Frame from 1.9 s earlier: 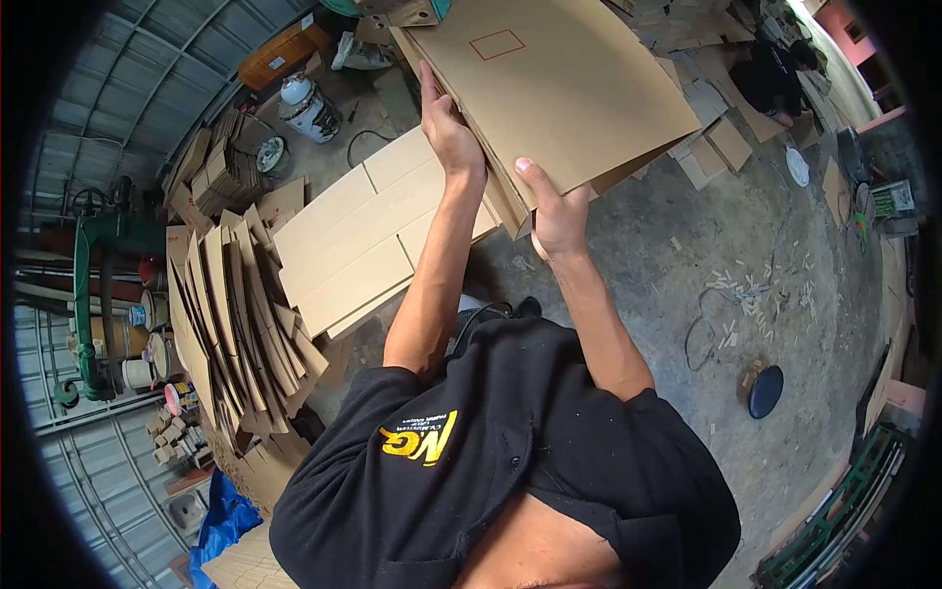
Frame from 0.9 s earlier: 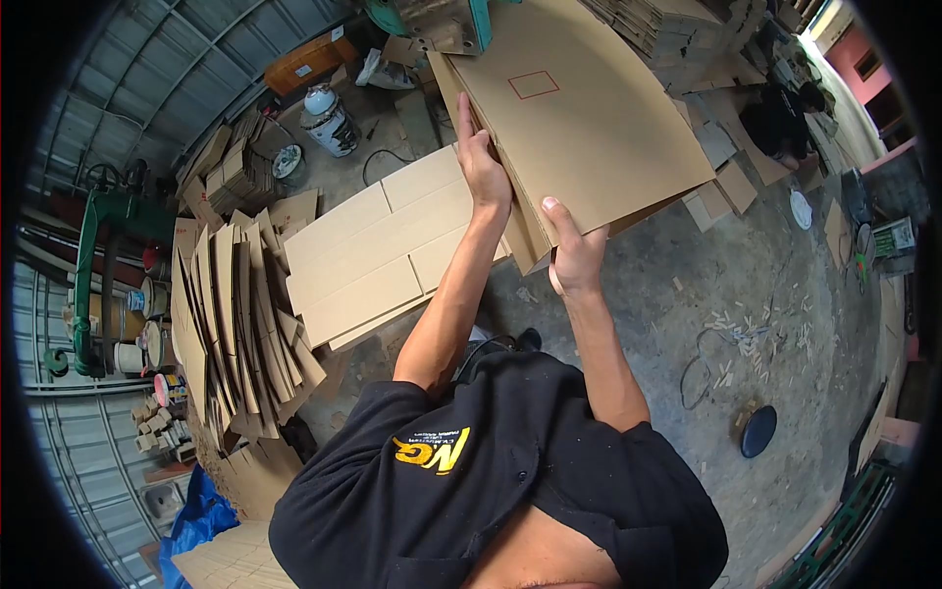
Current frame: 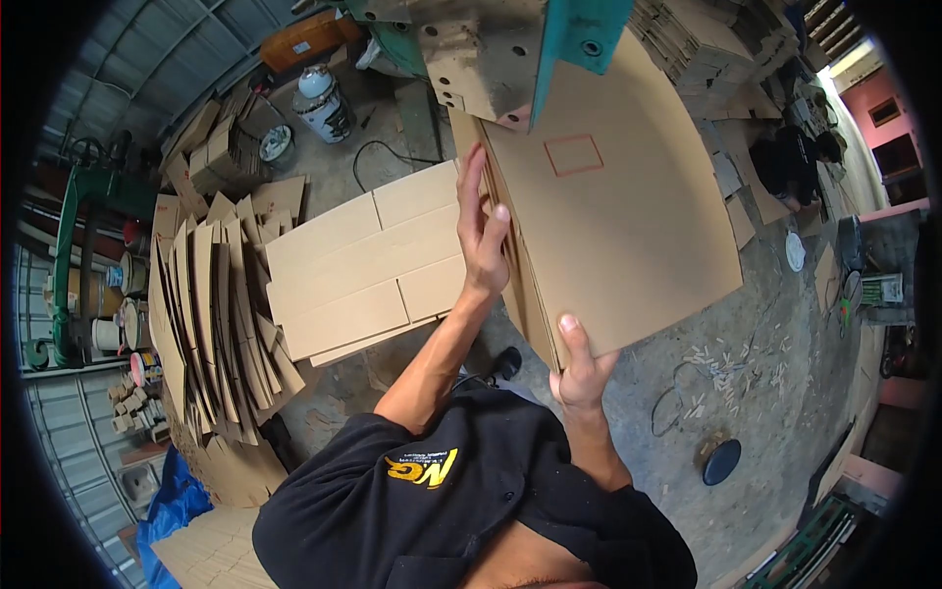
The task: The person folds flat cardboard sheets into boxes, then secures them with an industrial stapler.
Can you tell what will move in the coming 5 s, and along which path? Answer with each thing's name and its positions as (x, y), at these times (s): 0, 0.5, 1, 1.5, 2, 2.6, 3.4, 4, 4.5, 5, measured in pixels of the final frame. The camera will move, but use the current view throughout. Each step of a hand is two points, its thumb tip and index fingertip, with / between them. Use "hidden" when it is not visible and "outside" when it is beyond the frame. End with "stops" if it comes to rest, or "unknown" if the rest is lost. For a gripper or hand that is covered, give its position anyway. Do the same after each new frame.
brown cardboard box blank with red print: (589, 199) (575, 179) (555, 152) (551, 152) (592, 282) (582, 367) (180, 356) (172, 378) stops
brown cardboard box blank with red print: (383, 258) (383, 258) (383, 258) (383, 258) (383, 258) (383, 258) (383, 258) (383, 258) (361, 266) (349, 271)
left hand: (500, 200)/(474, 146) (472, 119)/(459, 92) (468, 112)/(444, 77) (476, 124)/(454, 91) (499, 361)/(494, 323) (473, 407)/(517, 403) (155, 430)/(133, 420) (296, 402)/(287, 402) (309, 353)/(296, 353) (301, 354)/(296, 360)
right hand: (563, 319)/(591, 283) (534, 213)/(557, 188) (548, 203)/(559, 177) (549, 193)/(561, 165) (665, 405)/(670, 375) (490, 480)/(513, 452) (309, 492)/(277, 452) (297, 463)/(281, 424) (322, 428)/(325, 393) (319, 416)/(319, 382)

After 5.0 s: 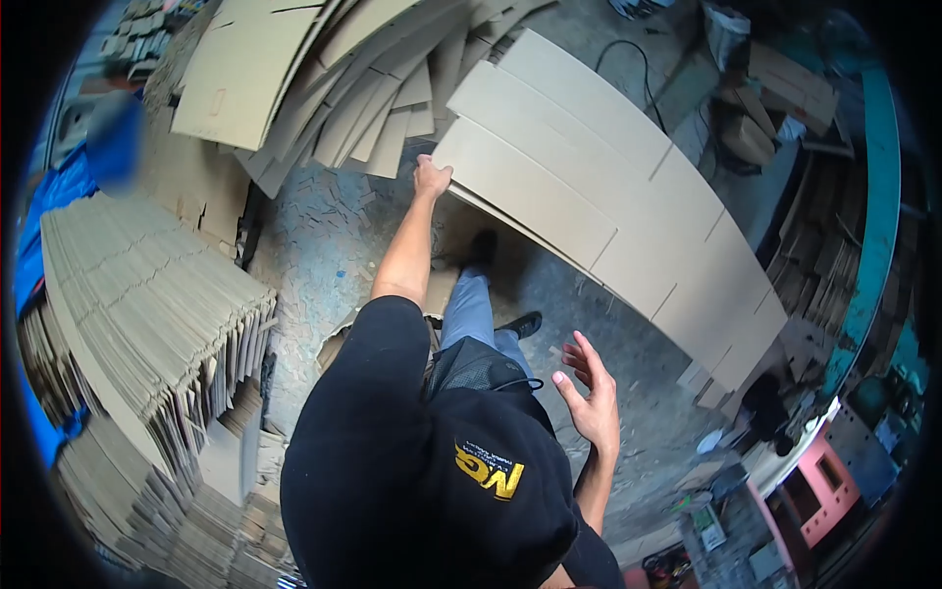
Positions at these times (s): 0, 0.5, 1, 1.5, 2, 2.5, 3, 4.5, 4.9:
brown cardboard box blank with red print: (626, 199) (649, 243) (692, 293) (693, 407) (680, 418) (716, 347) (731, 352) (766, 395) (750, 402)
left hand: (451, 168)/(428, 158) (508, 153)/(495, 143) (629, 167)/(678, 126) unknown
right hand: (555, 376)/(579, 332) (568, 391)/(592, 345) (628, 429)/(648, 396) (660, 378)/(651, 378) (707, 424)/(708, 411) (743, 440)/(755, 457) (712, 403)/(708, 391) (735, 481)/(735, 473) (735, 491)/(743, 475)

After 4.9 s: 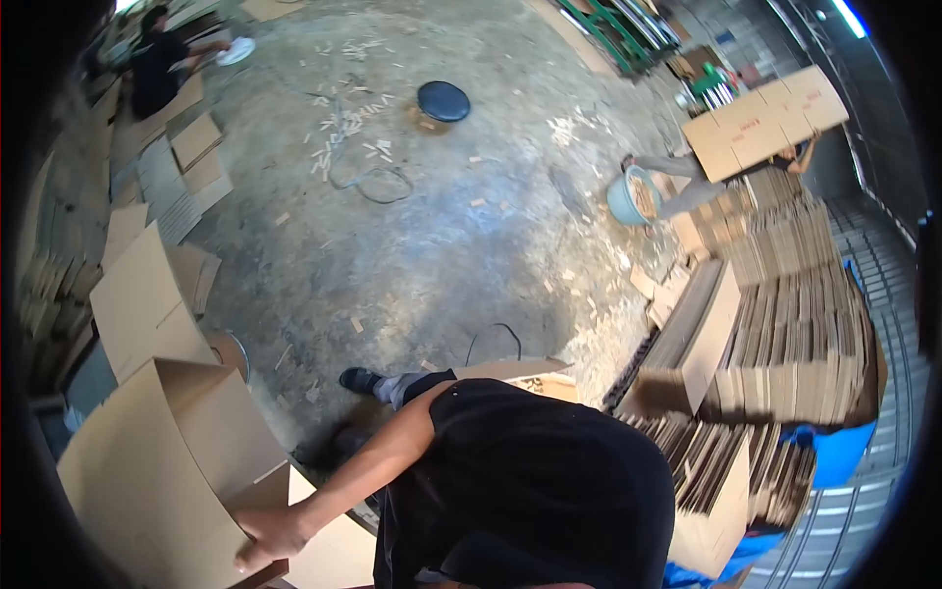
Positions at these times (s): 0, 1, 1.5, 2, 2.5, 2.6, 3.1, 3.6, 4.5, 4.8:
brown cardboard box blank with red print: (177, 471) (152, 446) (155, 444) (152, 442) (151, 449) (150, 447) (142, 447) (144, 440) (134, 466) (147, 501)
left hand: (198, 580)/(188, 585) outside outside outside outside outside outside outside outside unknown
right hand: (244, 569)/(225, 556) (235, 552)/(213, 543) (238, 558)/(208, 543) (232, 562)/(213, 548) (236, 550)/(212, 538) (237, 550)/(214, 541) (232, 556)/(208, 545) (231, 560)/(198, 540) (183, 577)/(169, 568) (180, 583)/(165, 570)

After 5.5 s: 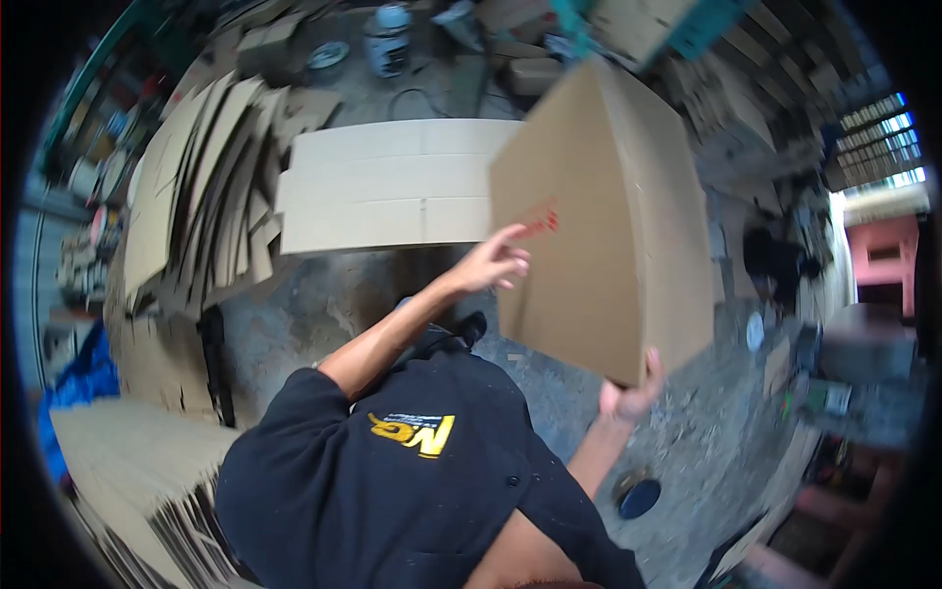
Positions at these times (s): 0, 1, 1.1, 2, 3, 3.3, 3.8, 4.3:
brown cardboard box blank with red print: (603, 221) (313, 181) (283, 199) (50, 220) (168, 175) stops
brown cardboard box blank with red print: (412, 184) (412, 184) (412, 184) (412, 184) (413, 182) (427, 183) (429, 158) (471, 173)
left hand: (523, 263)/(523, 231) (263, 236)/(268, 231) (237, 259)/(240, 250) (54, 227)/(45, 204) (300, 242)/(284, 239) (297, 244)/(286, 245) (294, 151)/(294, 151) (193, 177)/(204, 136)
right hand: (657, 356)/(645, 344) (341, 282)/(351, 267) (341, 301)/(340, 274) (287, 201)/(278, 173) (303, 208)/(315, 186) (314, 218)/(331, 198) (341, 221)/(358, 201) (530, 246)/(536, 241)

